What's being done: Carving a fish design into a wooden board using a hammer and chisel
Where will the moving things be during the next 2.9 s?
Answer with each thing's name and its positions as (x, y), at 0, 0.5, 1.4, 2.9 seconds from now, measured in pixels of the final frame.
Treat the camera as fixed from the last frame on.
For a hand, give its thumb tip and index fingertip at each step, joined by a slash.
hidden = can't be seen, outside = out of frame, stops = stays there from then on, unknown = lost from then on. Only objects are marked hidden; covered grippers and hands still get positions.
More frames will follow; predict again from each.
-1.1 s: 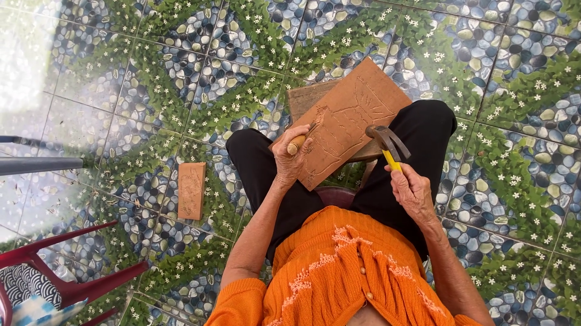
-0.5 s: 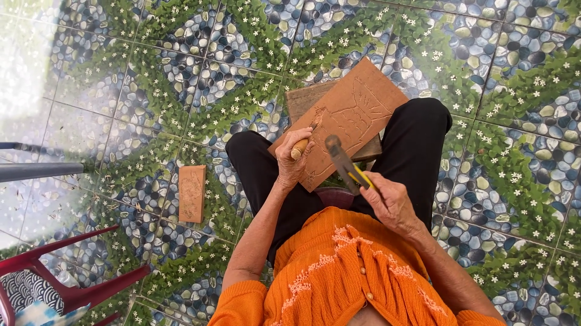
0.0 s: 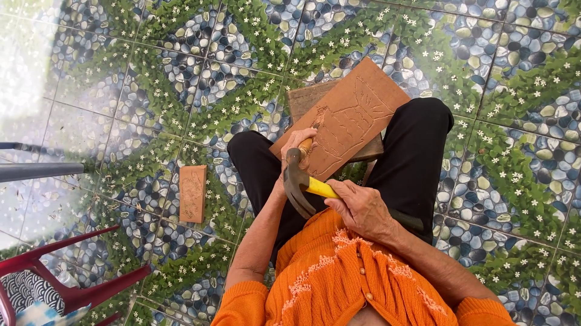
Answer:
claw hammer with yellow and black handle: (321, 188) (322, 198) (415, 118) (433, 136)
wooden-handled chisel: (307, 143) (305, 149) (283, 116) (302, 117)
left hand: (319, 142)/(316, 134) (318, 144)/(315, 137) (285, 119)/(282, 114) (313, 110)/(308, 109)
right hand: (327, 200)/(324, 184) (326, 205)/(322, 188) (398, 124)/(400, 131) (418, 142)/(418, 143)

